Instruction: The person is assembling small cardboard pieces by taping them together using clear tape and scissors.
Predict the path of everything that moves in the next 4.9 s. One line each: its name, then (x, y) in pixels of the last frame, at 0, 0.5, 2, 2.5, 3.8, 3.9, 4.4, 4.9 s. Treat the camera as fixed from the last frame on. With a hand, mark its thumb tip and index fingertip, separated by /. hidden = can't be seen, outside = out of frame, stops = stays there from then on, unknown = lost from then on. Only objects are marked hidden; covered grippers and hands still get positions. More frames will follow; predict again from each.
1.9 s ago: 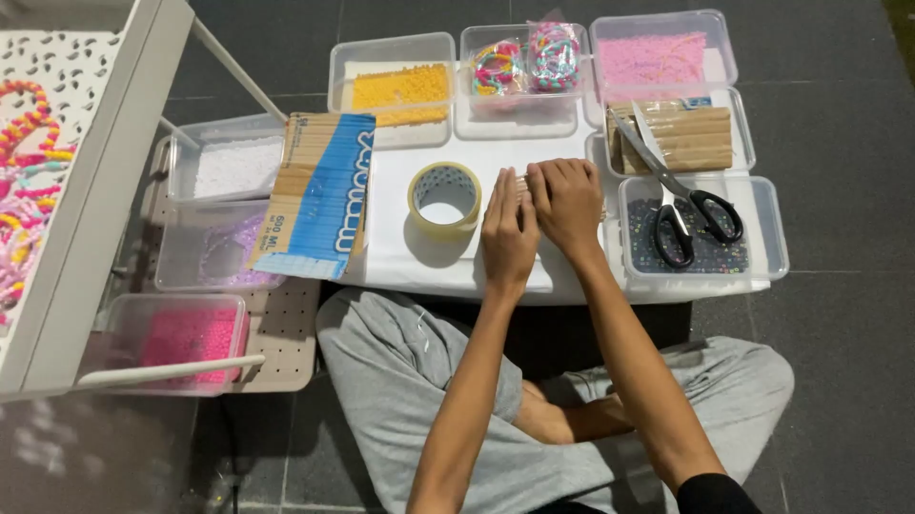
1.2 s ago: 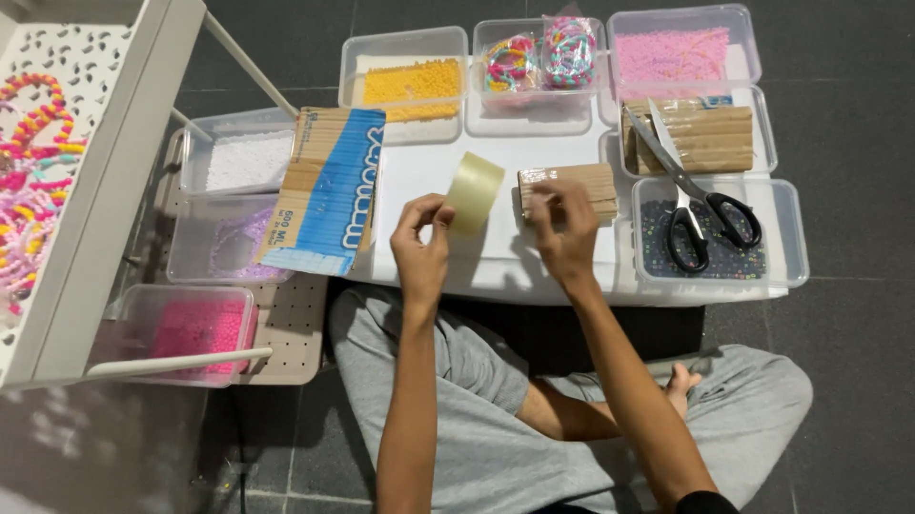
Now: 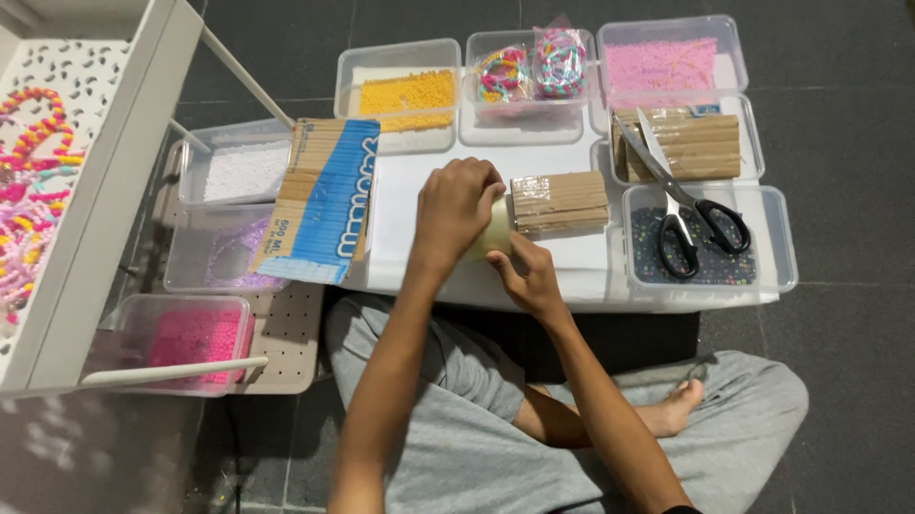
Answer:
left hand: (503, 190)/(494, 189) (504, 184)/(504, 189) (500, 211)/(492, 196) (490, 212)/(475, 190) (494, 217)/(486, 222) (493, 219)/(490, 220) (498, 230)/(495, 233) (496, 242)/(501, 248)

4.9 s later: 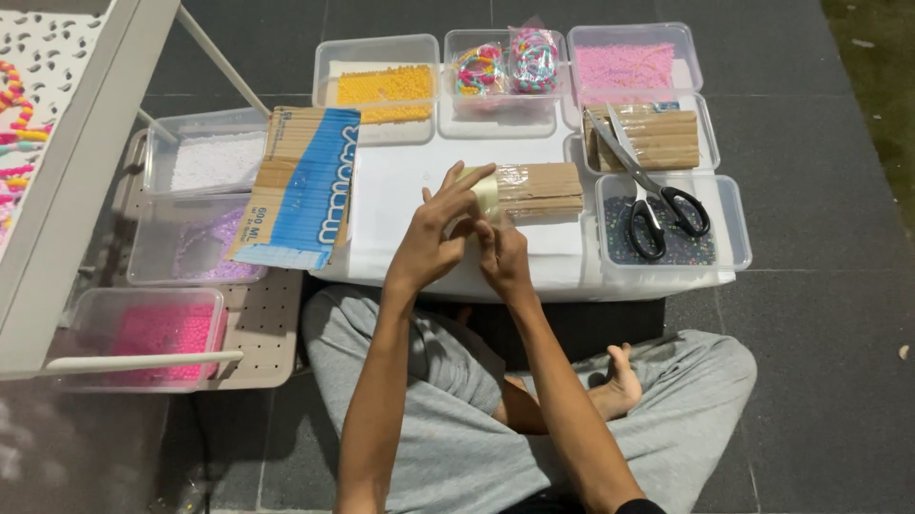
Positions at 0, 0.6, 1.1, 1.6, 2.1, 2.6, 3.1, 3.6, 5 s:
black-handled scissors: (642, 183) (642, 183) (642, 183) (642, 183) (642, 183) (642, 183) (638, 181) (649, 198) (560, 190)
left hand: (479, 224)/(484, 229) (480, 190)/(471, 172) (486, 186)/(464, 178) (484, 181)/(472, 178) (490, 189)/(481, 192) (497, 179)/(479, 186) (499, 187)/(487, 174) (500, 173)/(484, 173) (481, 180)/(493, 182)
right hand: (472, 225)/(473, 220) (476, 221)/(484, 220) (476, 222)/(483, 225) (478, 223)/(484, 225) (476, 225)/(482, 221) (625, 214)/(640, 206) (634, 231)/(673, 198) (600, 261)/(666, 173) (562, 242)/(559, 178)

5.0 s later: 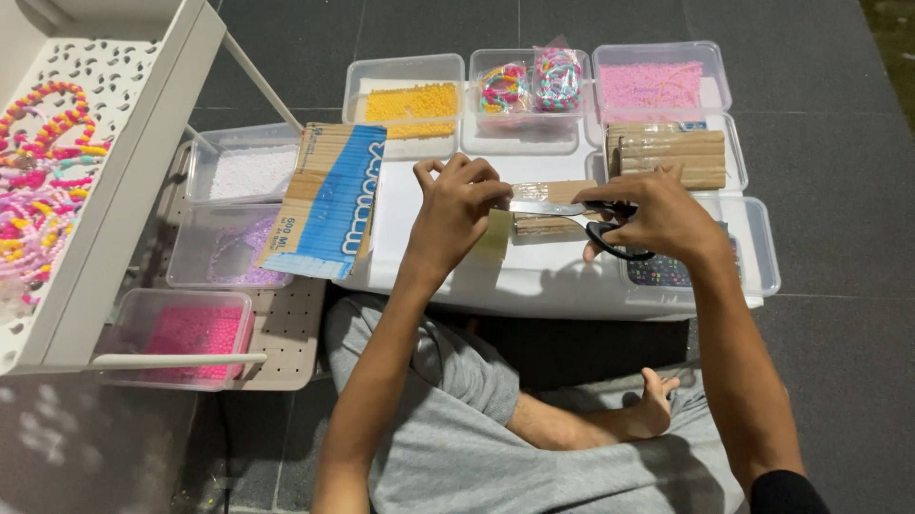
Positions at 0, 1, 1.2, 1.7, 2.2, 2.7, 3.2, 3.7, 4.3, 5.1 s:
roll of clear tape: (489, 228) (449, 187) (420, 179) (445, 185) stops
black-handled scissors: (579, 210) (671, 202) stops
left hand: (500, 199)/(512, 200) (480, 200)/(434, 160) (457, 188)/(436, 153) (513, 229)/(518, 215) (528, 230)/(530, 219) (519, 211)/(504, 189) (540, 223)/(525, 192) (522, 219)/(533, 207) (515, 210)/(515, 183) (517, 210)/(506, 176)
right hand: (580, 261)/(578, 197) (661, 249)/(706, 208) (657, 256)/(699, 224) (617, 247)/(623, 236) (529, 219)/(536, 215) (565, 207)/(570, 206) (567, 210)/(572, 202) (540, 225)/(543, 216) (553, 211)/(552, 203) (540, 204)/(531, 197)

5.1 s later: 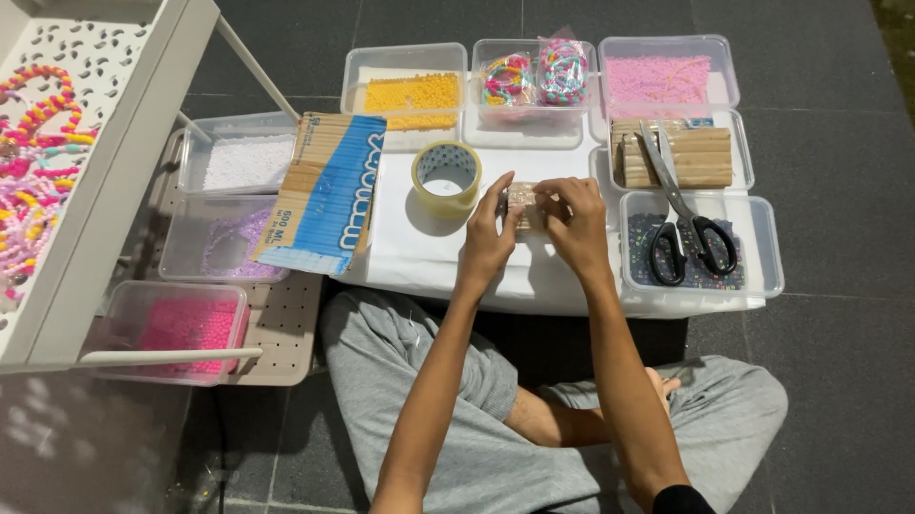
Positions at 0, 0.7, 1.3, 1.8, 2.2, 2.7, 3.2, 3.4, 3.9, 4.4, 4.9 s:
left hand: (520, 205)/(510, 170) (522, 209)/(512, 180) (528, 206)/(526, 185) (526, 206)/(522, 180) (523, 204)/(524, 179) (523, 206)/(526, 182) (520, 202)/(510, 172) (522, 202)/(516, 180) (519, 203)/(515, 183) (511, 209)/(519, 191) (473, 186)/(460, 180)
right hand: (543, 199)/(535, 192) (536, 195)/(552, 177) (537, 214)/(529, 190) stops

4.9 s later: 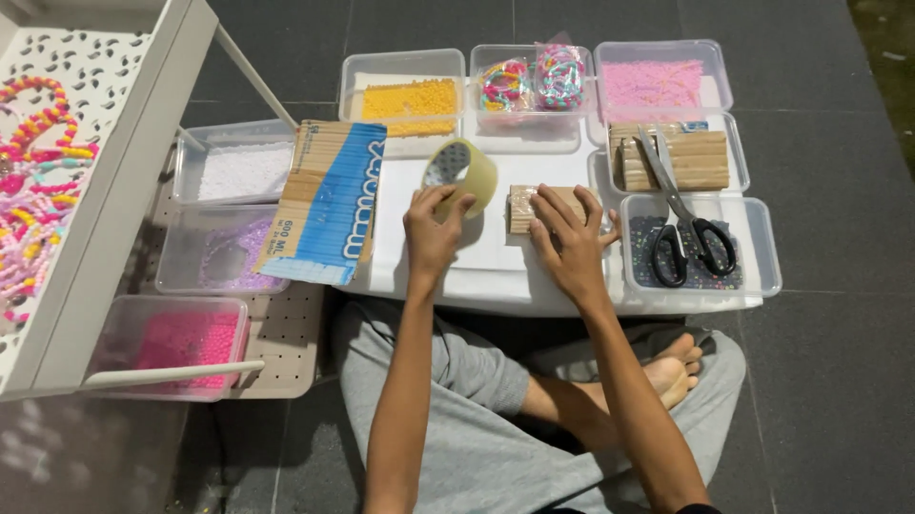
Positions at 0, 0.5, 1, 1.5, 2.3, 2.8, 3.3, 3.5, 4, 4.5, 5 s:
roll of clear tape: (459, 178) (491, 207) (493, 204) stops
left hand: (475, 195)/(461, 188) (488, 189)/(457, 162) (500, 175)/(495, 178) (503, 170)/(501, 172) (501, 185)/(489, 171) (500, 181)/(486, 168) (495, 177)/(487, 182) (486, 173)/(487, 182) (496, 172)/(490, 182) (506, 187)/(491, 135) (500, 186)/(501, 131)
right hand: (534, 222)/(531, 195) (497, 230)/(501, 230) (491, 233)/(501, 231) (498, 225)/(512, 230) (499, 217)/(513, 225) stops

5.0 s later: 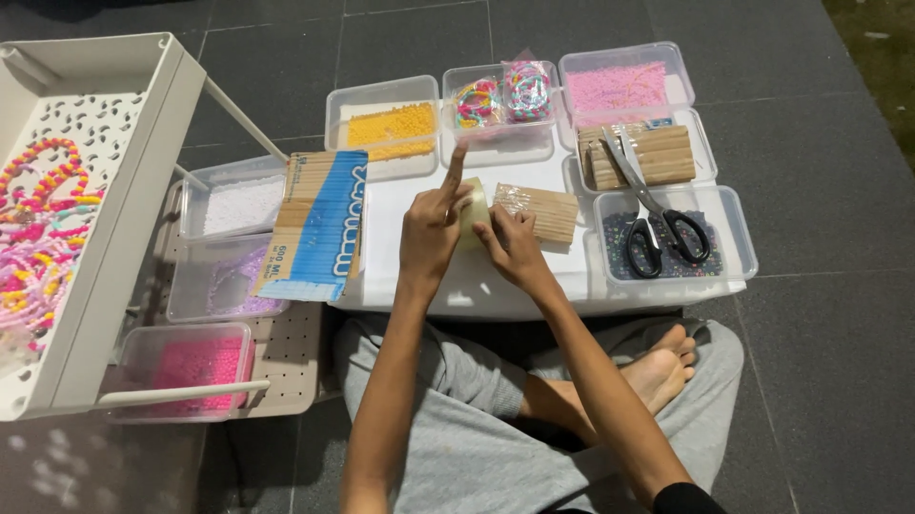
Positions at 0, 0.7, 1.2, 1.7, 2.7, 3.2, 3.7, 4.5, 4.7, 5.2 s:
black-handled scissors: (645, 198) (645, 198) (645, 198) (645, 198) (645, 198) (645, 198) (644, 204) (589, 219) (571, 212) (545, 200)
left hand: (471, 199)/(462, 148) (474, 198)/(465, 204) (466, 195)/(461, 205) (472, 199)/(462, 185) (472, 190)/(465, 184) (476, 192)/(465, 189) (474, 186)/(470, 177) (479, 187)/(475, 184) (481, 189)/(478, 183) (482, 195)/(479, 191)
right hand: (474, 227)/(488, 233) (476, 228)/(487, 234) (474, 225)/(487, 232) (476, 224)/(488, 229) (474, 226)/(486, 232) (612, 224)/(623, 215) (639, 247)/(679, 212) (594, 277)/(610, 209) (584, 264)/(584, 200) (569, 260)/(560, 187)

